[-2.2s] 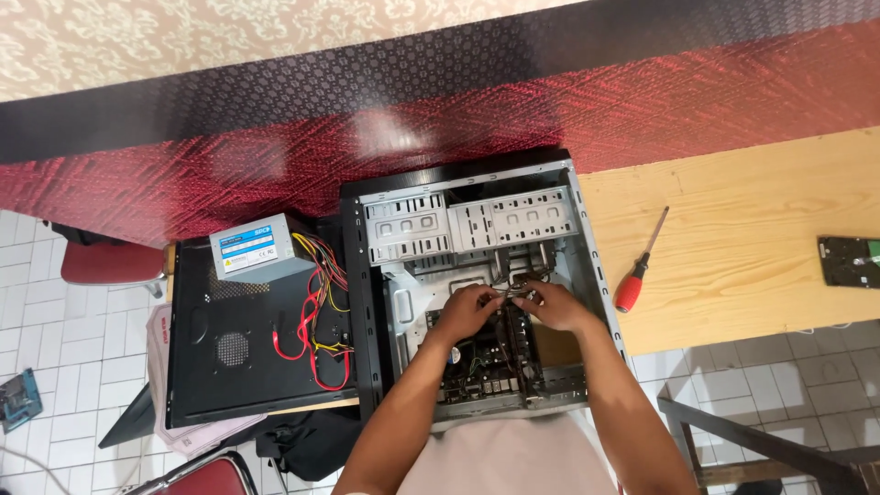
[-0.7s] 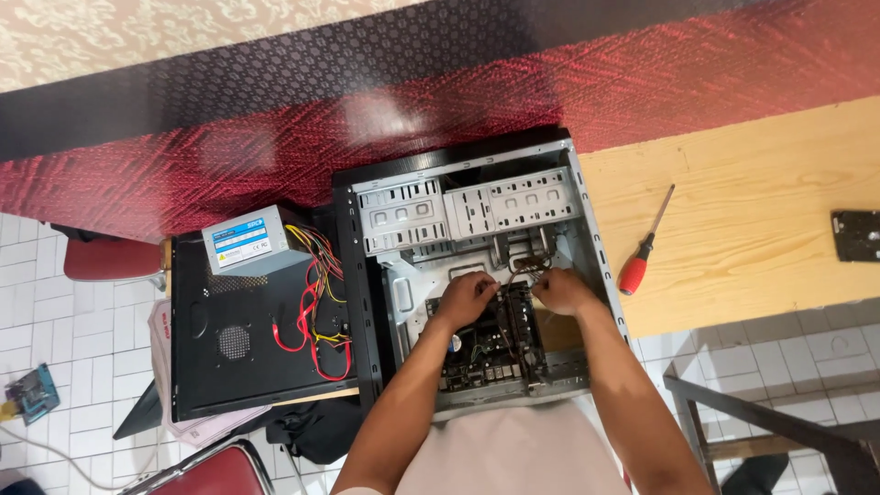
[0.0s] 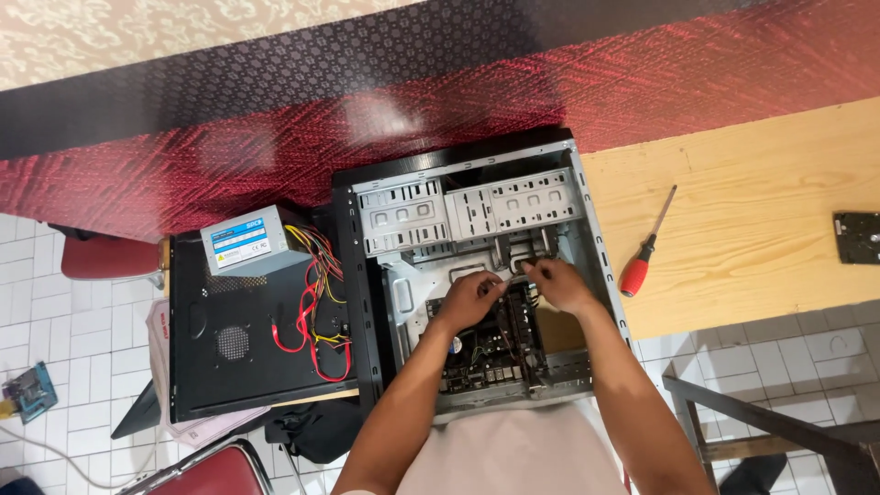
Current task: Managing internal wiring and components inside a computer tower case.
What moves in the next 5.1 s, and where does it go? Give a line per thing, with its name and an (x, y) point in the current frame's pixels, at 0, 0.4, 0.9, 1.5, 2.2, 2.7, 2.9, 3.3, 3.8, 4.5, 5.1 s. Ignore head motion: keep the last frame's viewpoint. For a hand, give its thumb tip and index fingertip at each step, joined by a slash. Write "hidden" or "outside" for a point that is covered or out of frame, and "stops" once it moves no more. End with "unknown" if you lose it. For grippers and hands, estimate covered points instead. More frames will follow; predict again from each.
left hand: (502, 283)/(502, 282) (514, 297)/(508, 282) (515, 302)/(511, 292) (516, 293)/(515, 295) (509, 286)/(506, 289) (500, 277)/(503, 278) (498, 277)/(502, 279) (498, 272)/(503, 284) (494, 280)/(501, 287) (484, 272)/(485, 284) (491, 278)/(493, 279)
right hand: (526, 264)/(535, 288) (519, 266)/(518, 291) (513, 272)/(522, 287) (511, 274)/(520, 291) (514, 278)/(516, 289) (508, 272)/(510, 280) (509, 281)/(508, 282) (512, 281)/(513, 286) (524, 267)/(518, 269) (533, 261)/(528, 255) (519, 270)/(510, 266)

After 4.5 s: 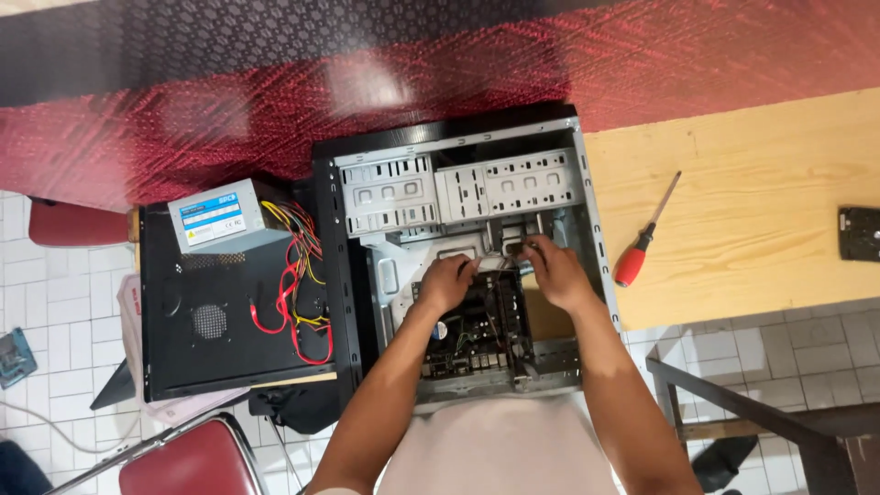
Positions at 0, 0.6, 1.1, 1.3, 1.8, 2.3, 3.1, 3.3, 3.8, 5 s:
left hand: (475, 261)/(475, 273) (482, 268)/(484, 269) (473, 261)/(481, 270) (475, 258)/(485, 271) (481, 263)/(490, 272) stops
right hand: (527, 253)/(522, 245) (511, 261)/(502, 256) (510, 274)/(502, 265) (507, 274)/(501, 268) (504, 275)/(496, 274) (503, 273)/(498, 277) (502, 276)/(499, 274) (501, 275)/(497, 274) (499, 279)/(495, 272) (494, 281)/(489, 278)

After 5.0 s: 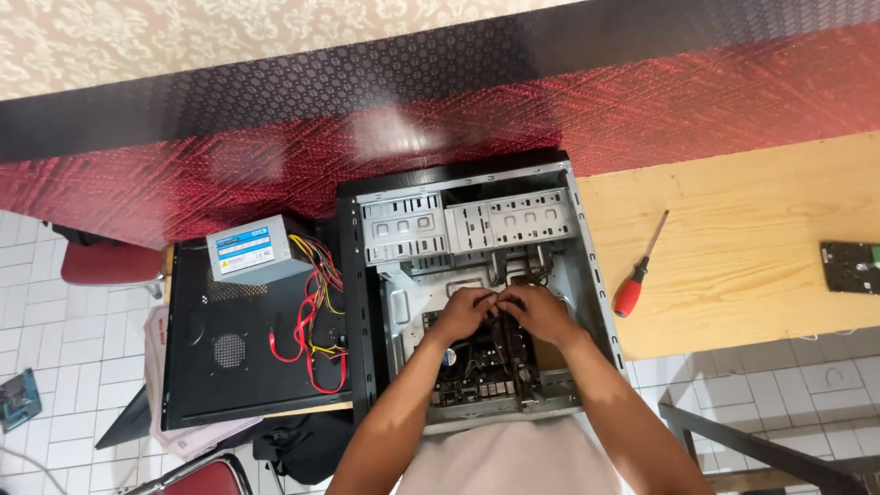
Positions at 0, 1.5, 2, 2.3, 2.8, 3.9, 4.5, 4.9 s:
bundle of thin dark case wires: (498, 305) (515, 309) (518, 311) (513, 313) (501, 307) (497, 310) stops
left hand: (493, 298)/(499, 301) (505, 369)/(492, 364) (507, 367)/(501, 370) (512, 375)/(502, 377) (486, 300)/(486, 298) (494, 300)/(495, 291) (489, 305)/(489, 299) (486, 300)/(491, 296)
right hand: (501, 306)/(497, 304) (531, 289)/(529, 284) (527, 300)/(525, 294) (524, 307)/(522, 303) (520, 293)/(515, 290) (497, 304)/(491, 306) (485, 307)/(487, 301) (486, 309)/(487, 307)

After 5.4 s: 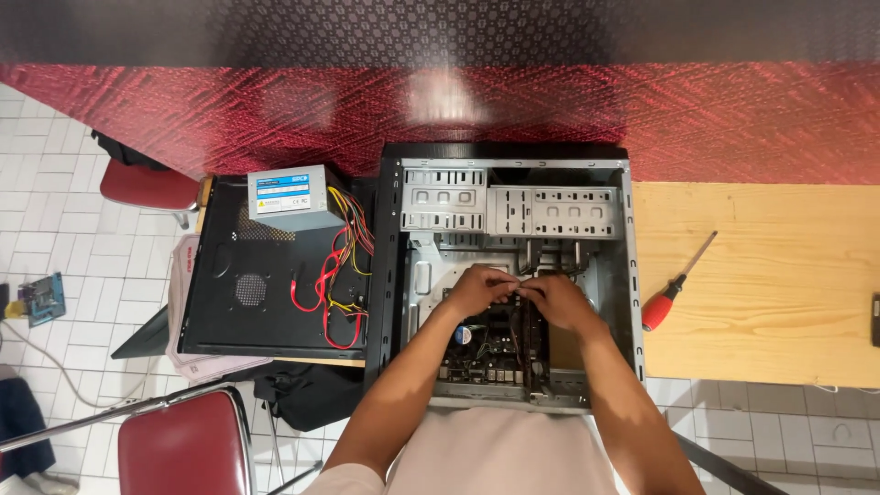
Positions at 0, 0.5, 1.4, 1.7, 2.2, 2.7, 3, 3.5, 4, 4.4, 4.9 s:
left hand: (514, 286)/(517, 282) (513, 282)/(515, 280) (511, 281)/(514, 279) (507, 277)/(509, 277) (504, 274)/(506, 274) (503, 276)/(509, 277) (503, 277)/(509, 278) (492, 263)/(497, 264) (491, 265)/(496, 270) (486, 265)/(490, 264) (492, 273)/(494, 261)

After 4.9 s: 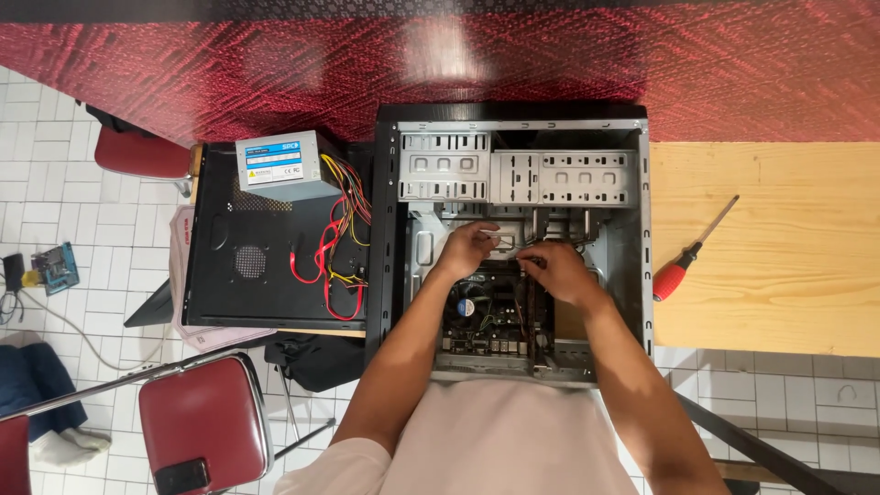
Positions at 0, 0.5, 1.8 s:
left hand: (496, 242)/(498, 230) (506, 251)/(503, 274) (511, 261)/(513, 255)

